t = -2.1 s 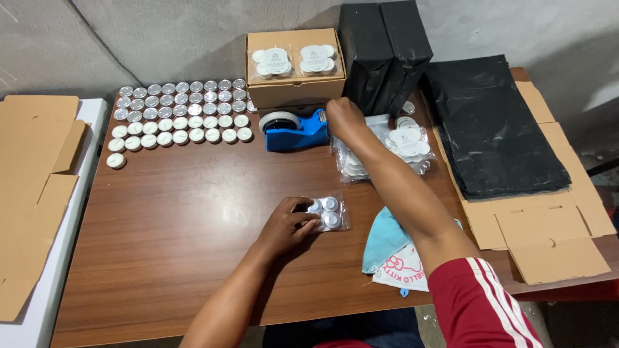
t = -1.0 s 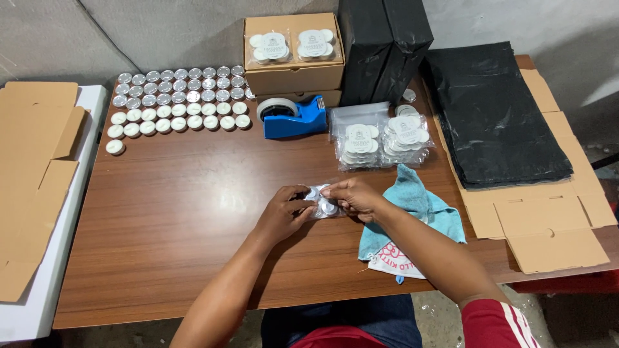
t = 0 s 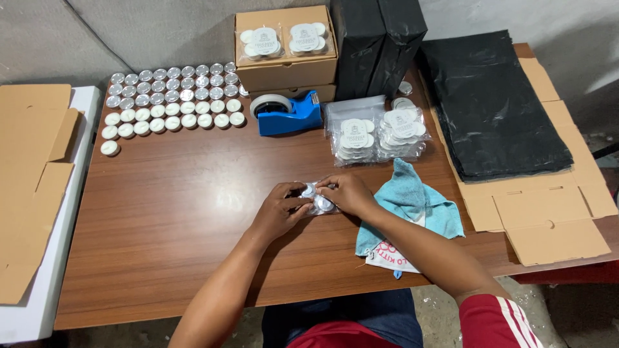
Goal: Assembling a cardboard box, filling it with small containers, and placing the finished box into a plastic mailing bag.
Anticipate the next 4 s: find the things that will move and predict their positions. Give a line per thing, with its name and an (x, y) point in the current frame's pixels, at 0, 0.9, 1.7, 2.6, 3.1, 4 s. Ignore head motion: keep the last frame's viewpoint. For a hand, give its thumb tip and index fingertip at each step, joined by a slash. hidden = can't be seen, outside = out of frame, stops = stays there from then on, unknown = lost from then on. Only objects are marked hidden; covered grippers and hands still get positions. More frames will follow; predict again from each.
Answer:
brown cardboard mailer box: (536, 198) (536, 198) (536, 198) (536, 198) (536, 198) (533, 183)
clear packet of white tealights: (319, 198) (314, 200) (317, 199) (355, 126) stops
left hand: (310, 205)/(311, 201) (310, 207)/(311, 201) (314, 219)/(316, 199) (303, 197)/(303, 187) (298, 194)/(297, 185) (243, 178)/(242, 172)
right hand: (319, 191)/(316, 182) (318, 216)/(316, 191) (324, 213)/(318, 190) (366, 114)/(367, 104) (366, 222)/(374, 190) (573, 154)/(611, 151)

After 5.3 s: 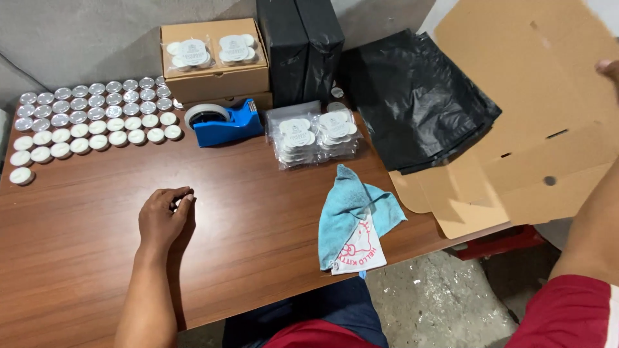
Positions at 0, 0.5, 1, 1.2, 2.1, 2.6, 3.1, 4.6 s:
brown cardboard mailer box: (522, 106) (441, 121) (252, 155) (220, 177) (221, 198) (221, 199) (218, 210) (229, 200)
left hand: (188, 198)/(188, 192) (192, 192)/(188, 182) (57, 223)/(105, 150) (135, 202)/(113, 176) (162, 215)/(156, 190) (169, 201)/(160, 195) (161, 199)/(160, 194) (210, 254)/(208, 246)

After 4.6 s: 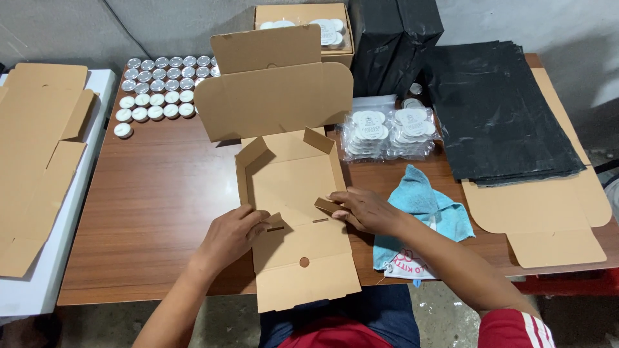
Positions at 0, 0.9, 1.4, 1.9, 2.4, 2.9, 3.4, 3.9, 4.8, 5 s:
brown cardboard mailer box: (290, 179) (290, 181) (292, 176) (291, 176) (290, 166) (291, 167) (286, 168) stops
left hand: (265, 227)/(264, 219) (266, 226)/(265, 223) (259, 222)/(265, 222) (263, 232)/(267, 214) (240, 239)/(246, 184) (271, 226)/(266, 205) (266, 232)/(267, 219) (271, 231)/(267, 222) (237, 151)/(247, 154) (240, 149)/(247, 171)
right hand: (334, 213)/(329, 197) (349, 303)/(329, 255) (342, 257)/(323, 245) (329, 264)/(324, 223) (334, 198)/(336, 198) (318, 231)/(324, 198) (328, 217)/(326, 216) (321, 222)/(323, 211) (303, 162)/(314, 154) (295, 170)/(317, 161)

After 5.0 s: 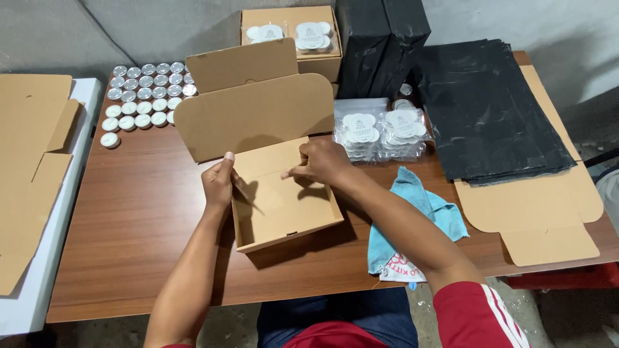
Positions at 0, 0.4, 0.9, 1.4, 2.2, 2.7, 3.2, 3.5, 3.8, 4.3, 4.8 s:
clear packet of white tealights: (360, 129) (360, 129) (355, 126) (358, 133) (276, 240) stops
clear packet of white tealights: hidden hidden hidden hidden (356, 132) (356, 132) (352, 132) (360, 172) (361, 190) (362, 192) (309, 195)
left hand: (231, 156)/(238, 178) (245, 190)/(247, 179) (238, 186)/(243, 185) (230, 196)/(241, 187) (232, 198)/(244, 192) (232, 201)/(240, 195) (238, 202)/(239, 203) (239, 201)/(235, 205) stops
right hand: (287, 176)/(309, 165) (287, 163)/(299, 151) (356, 140)/(355, 108) (361, 135)/(354, 117) (272, 240)/(258, 226) (296, 188)/(290, 174) (361, 145)/(351, 117) (361, 135)/(359, 127) (361, 184)/(357, 167) (363, 203)/(360, 179) (319, 199)/(309, 191)

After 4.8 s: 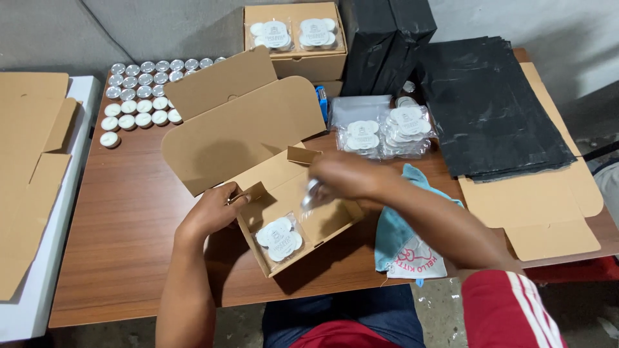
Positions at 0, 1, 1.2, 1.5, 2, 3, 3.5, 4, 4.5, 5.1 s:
clear packet of white tealights: (315, 194) (321, 223) stops
clear packet of white tealights: (362, 136) (357, 137) (360, 140) (296, 180) (261, 211) stops
clear packet of white tealights: hidden hidden hidden (359, 139) (359, 139) (358, 143) (331, 143) (307, 193) (306, 187) (306, 187)
left hand: (247, 203)/(240, 207) (245, 201)/(240, 206) (244, 201)/(239, 206) (245, 198)/(239, 205) (247, 181)/(243, 197) (247, 189)/(250, 193) stops
right hand: (326, 198)/(316, 189) (365, 147)/(356, 124) (363, 139)/(362, 125) (304, 177)/(298, 167) (263, 214)/(257, 193) (368, 163)/(362, 129) (340, 147)/(339, 137) (314, 189)/(310, 185) (380, 134)/(362, 123) (413, 122)/(411, 110)

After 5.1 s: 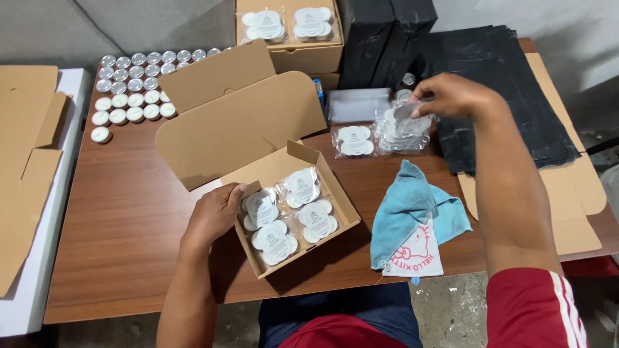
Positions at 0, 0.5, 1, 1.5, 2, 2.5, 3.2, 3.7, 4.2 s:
clear packet of white tealights: (406, 116) (272, 224) (272, 241) stops
clear packet of white tealights: (355, 141) (355, 141) (355, 141) (347, 141) (352, 163) (315, 214) (317, 220) stops
clear packet of white tealights: hidden (401, 123) (401, 123) (401, 123) (401, 123) (401, 123) (399, 121) (374, 131) (253, 207)
left hand: (240, 185)/(246, 191) (239, 182)/(245, 192) (237, 184)/(244, 192) (236, 185)/(244, 193) (237, 185)/(245, 194) (237, 184)/(244, 195) (236, 185)/(244, 194) (236, 185)/(242, 190) (239, 173)/(242, 176)
right hand: (412, 117)/(412, 105) (276, 227)/(270, 215) (279, 244)/(270, 222) (357, 150)/(348, 137) (349, 171)/(354, 154) (311, 210)/(307, 200) (405, 130)/(402, 104) (377, 136)/(373, 117) (260, 214)/(252, 195)

